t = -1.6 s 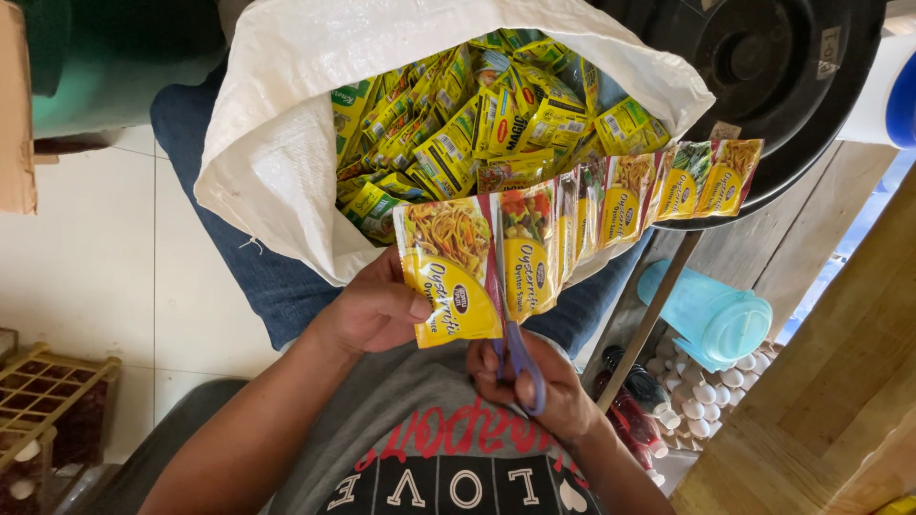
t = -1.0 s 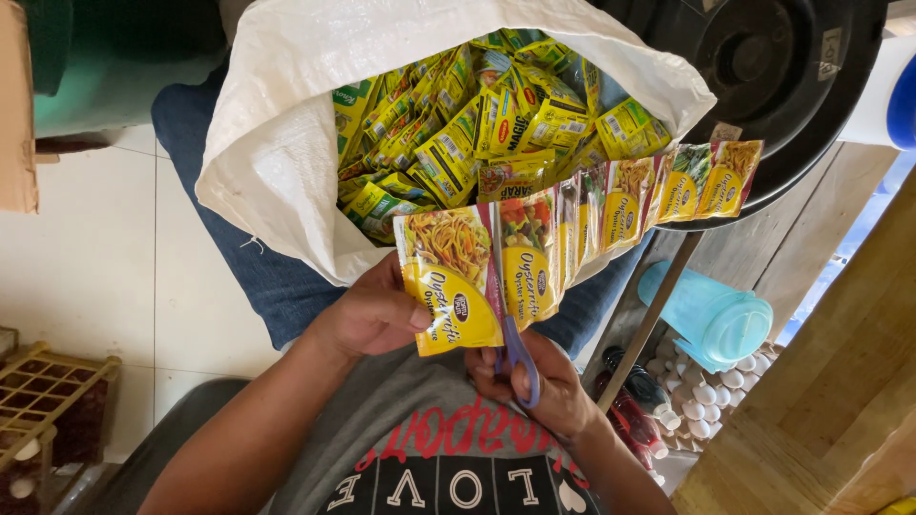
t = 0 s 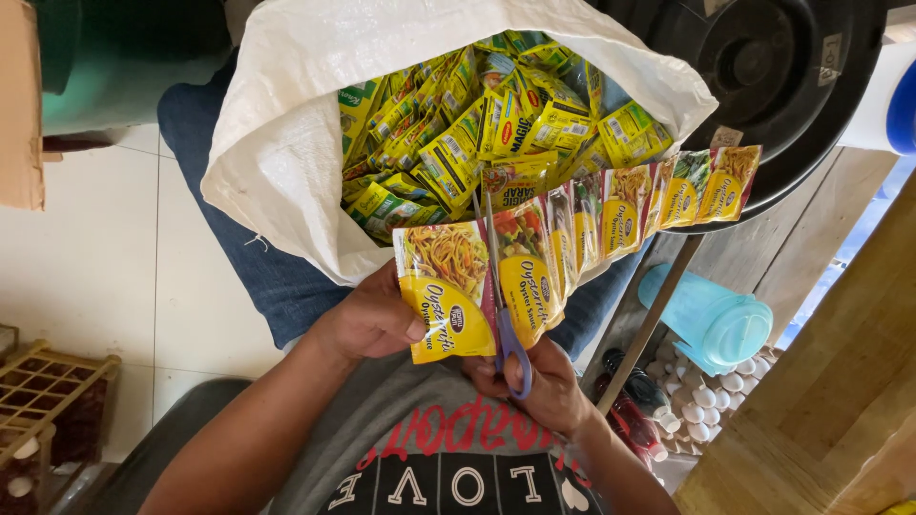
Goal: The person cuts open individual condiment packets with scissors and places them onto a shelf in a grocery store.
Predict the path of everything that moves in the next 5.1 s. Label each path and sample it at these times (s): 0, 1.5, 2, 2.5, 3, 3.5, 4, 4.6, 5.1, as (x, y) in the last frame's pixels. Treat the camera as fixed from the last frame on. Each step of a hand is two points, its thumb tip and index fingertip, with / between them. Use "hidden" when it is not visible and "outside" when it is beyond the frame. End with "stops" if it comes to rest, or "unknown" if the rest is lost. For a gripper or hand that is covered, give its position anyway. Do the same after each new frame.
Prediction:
purple-handled scissors: (504, 318) (498, 296) (498, 295) (492, 276) (428, 236) (425, 208) stops
yellow oyster sauce packet with noodle picture: (445, 292) (450, 292) (452, 295) (420, 278) (333, 258) (442, 288) (465, 306) (481, 232) (498, 208)
yellow oyster sauce packet with vegetable picture: (524, 272) (520, 264) (520, 265) (516, 220) stops
left hand: (413, 337)/(472, 268) (443, 278)/(471, 259) (446, 285)/(477, 251) (422, 273)/(468, 216) (336, 242)/(346, 203) (423, 261)/(427, 268) (475, 278)/(446, 293) (464, 258)/(463, 249) (468, 252)/(471, 226)
right hand: (525, 373)/(475, 351) (520, 341)/(481, 323) (523, 339)/(489, 319) (515, 333)/(473, 327) (456, 273)/(469, 258) (457, 298)/(473, 291) (506, 268)/(511, 264) (493, 268)/(504, 240) (526, 238)/(532, 223)

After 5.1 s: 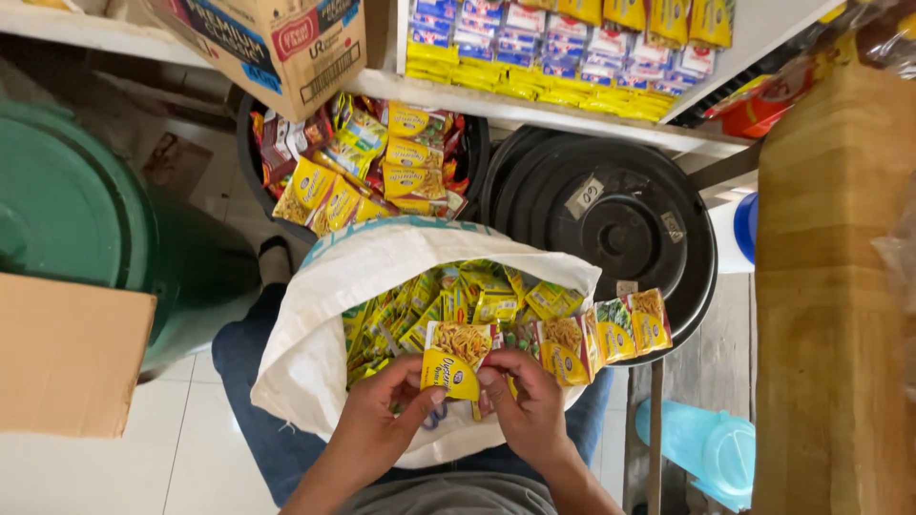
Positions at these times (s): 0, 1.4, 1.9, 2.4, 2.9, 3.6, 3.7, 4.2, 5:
purple-handled scissors: (426, 406) (426, 406) (426, 406) (426, 406) (426, 406) (397, 371) (397, 373) (544, 431) (522, 478)
yellow oyster sauce packet with vegetable picture: (485, 364) (485, 364) (485, 364) (485, 364) (485, 364) (485, 364) (485, 364) (475, 360) (446, 364)
right hand: (484, 377)/(486, 365) outside outside outside (507, 89)/(510, 73) (419, 412)/(436, 410) (422, 415)/(439, 412) (588, 480)/(586, 462) outside/(533, 463)

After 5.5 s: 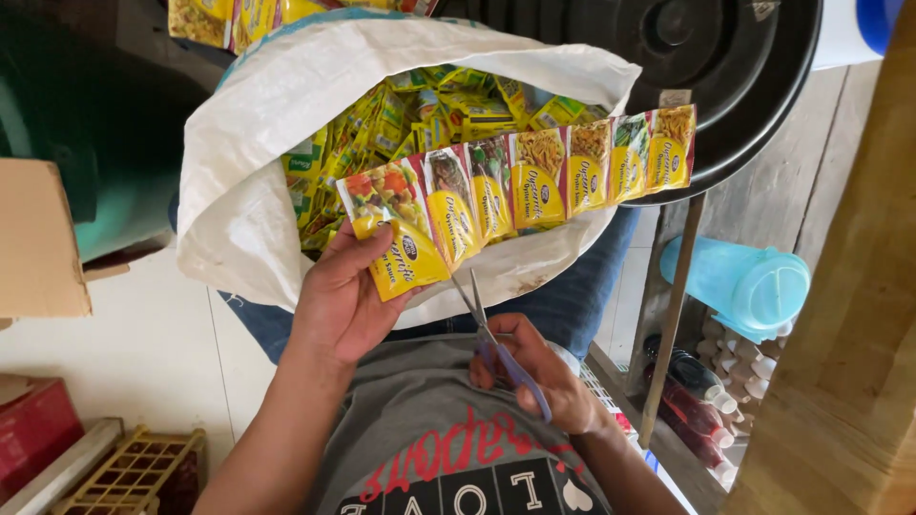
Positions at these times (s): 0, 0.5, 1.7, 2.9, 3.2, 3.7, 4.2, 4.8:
purple-handled scissors: (488, 336) (465, 332) (464, 334) (465, 320) (467, 320) (464, 314) (459, 310) (456, 312)
strip of yellow oyster sauce packets: (532, 182) (530, 192) (523, 186) (521, 197) (524, 198) (521, 203) stops
yellow oyster sauce packet with vegetable picture: (394, 229) (398, 255) (392, 253) (406, 266) (411, 271) (412, 277) (410, 277) (421, 289)
left hand: (383, 233)/(391, 193) (355, 246)/(386, 204) (350, 249)/(392, 211) (400, 286)/(395, 225) (403, 294)/(399, 233) (403, 301)/(405, 242) (401, 302)/(402, 242) (389, 273)/(408, 235)
right hand: (524, 399)/(479, 334) (501, 391)/(450, 335) (477, 384)/(462, 338) (472, 370)/(477, 334) (472, 368)/(480, 328) (470, 360)/(476, 321) (467, 352)/(459, 310) (466, 359)/(444, 322)

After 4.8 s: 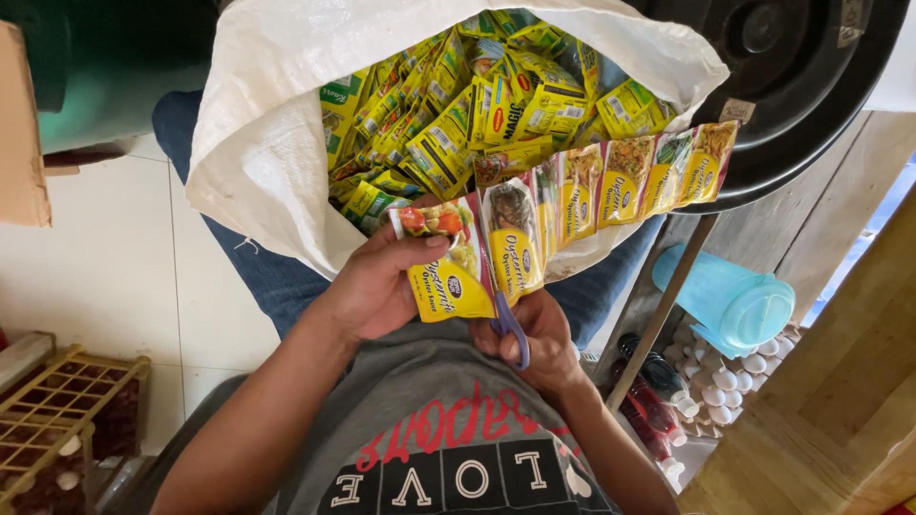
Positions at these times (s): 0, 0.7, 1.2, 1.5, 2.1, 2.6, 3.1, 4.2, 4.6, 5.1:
purple-handled scissors: (499, 296) (487, 291) (487, 291) (487, 291) (448, 294) (438, 219) (410, 128) hidden hidden hidden
yellow oyster sauce packet with vegetable picture: (445, 262) (433, 265) (437, 277) (436, 282) (354, 248) (292, 241) (377, 273) (536, 122) outside outside
left hand: (440, 242)/(462, 203) (428, 254)/(451, 215) (430, 267)/(463, 219) (430, 272)/(465, 226) (351, 255)/(368, 209) (303, 213)/(308, 170) (400, 239)/(396, 214) (415, 195)/(427, 182) (170, 92)/(174, 98) (263, 120)/(266, 133)
right hand: (512, 350)/(480, 303) (501, 349)/(477, 313) (501, 345)/(480, 278) (498, 332)/(478, 291) (474, 346)/(456, 320) (451, 254)/(455, 238) (452, 237)/(451, 203) (564, 144)/(563, 128) outside outside

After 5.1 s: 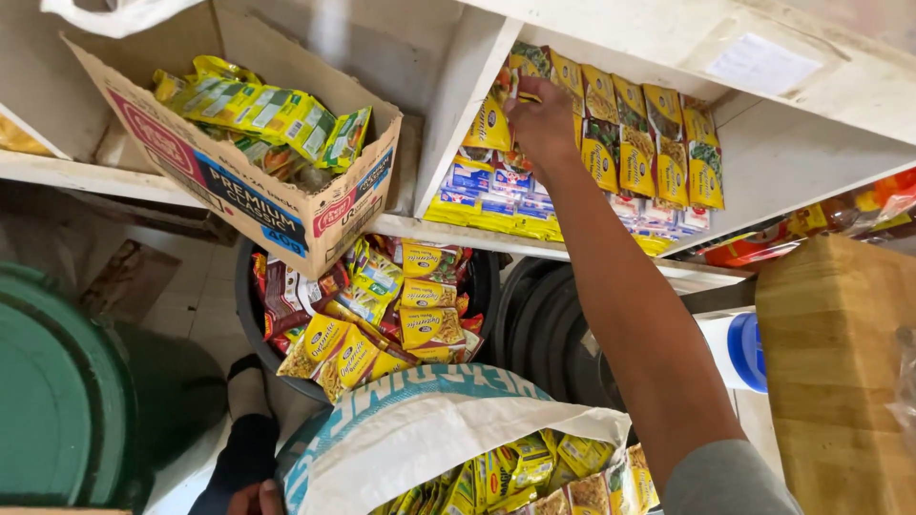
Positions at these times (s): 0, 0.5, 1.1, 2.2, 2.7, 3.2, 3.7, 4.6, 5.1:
strip of yellow oyster sauce packets: (590, 496) (590, 496) (590, 496) (590, 496) outside outside outside outside outside
yellow oyster sauce packet with vegetable picture: (515, 114) (509, 138) (498, 175) hidden hidden hidden hidden hidden hidden
left hand: (264, 473)/(263, 482) (262, 476)/(260, 487) (251, 491)/(243, 485) outside outside outside outside outside outside
right hand: (506, 103)/(510, 86) (487, 117)/(496, 97) (465, 325)/(473, 323) outside outside outside outside outside outside

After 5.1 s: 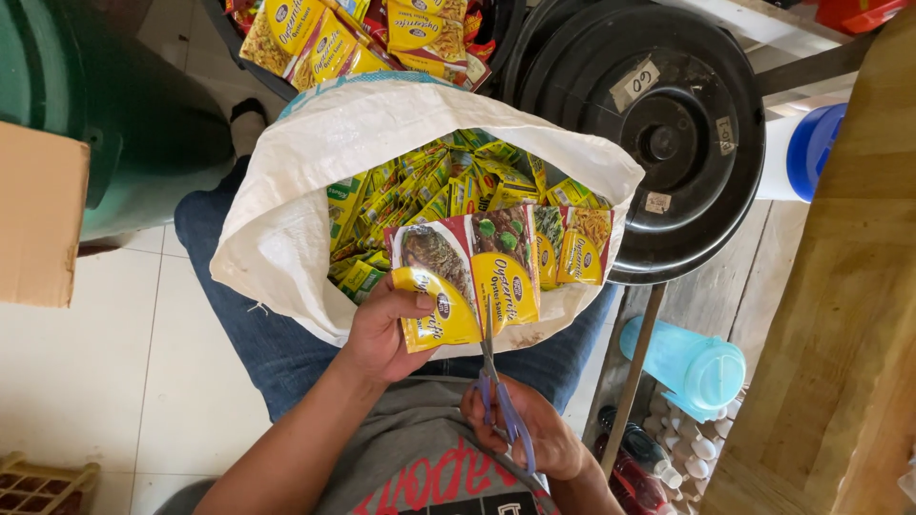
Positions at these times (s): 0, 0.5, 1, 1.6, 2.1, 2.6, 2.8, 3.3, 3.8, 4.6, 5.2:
purple-handled scissors: (490, 372) (488, 380) (487, 376) (485, 372) (482, 367) (476, 368) (473, 368) (475, 362) stops
strip of yellow oyster sauce packets: (508, 266) (506, 266) (507, 273) (506, 281) (509, 283) (506, 285) (504, 285) (508, 289) stops
left hand: (427, 304)/(451, 263) (424, 304)/(442, 270) (426, 316)/(451, 278) (428, 325)/(451, 285) (428, 328)/(449, 285) (424, 331)/(444, 284) (423, 334)/(446, 289) (422, 340)/(444, 299) (419, 341)/(447, 313) (420, 354)/(446, 313) (418, 367)/(452, 323)
right hand: (517, 452)/(477, 411) (496, 446)/(485, 429) (511, 445)/(480, 423) (505, 436)/(476, 420) (497, 427)/(473, 415) (490, 423)/(471, 412) (487, 420)/(466, 409) (486, 413)/(459, 402) (486, 413)/(457, 396) (490, 407)/(457, 395) (496, 405)/(459, 404)

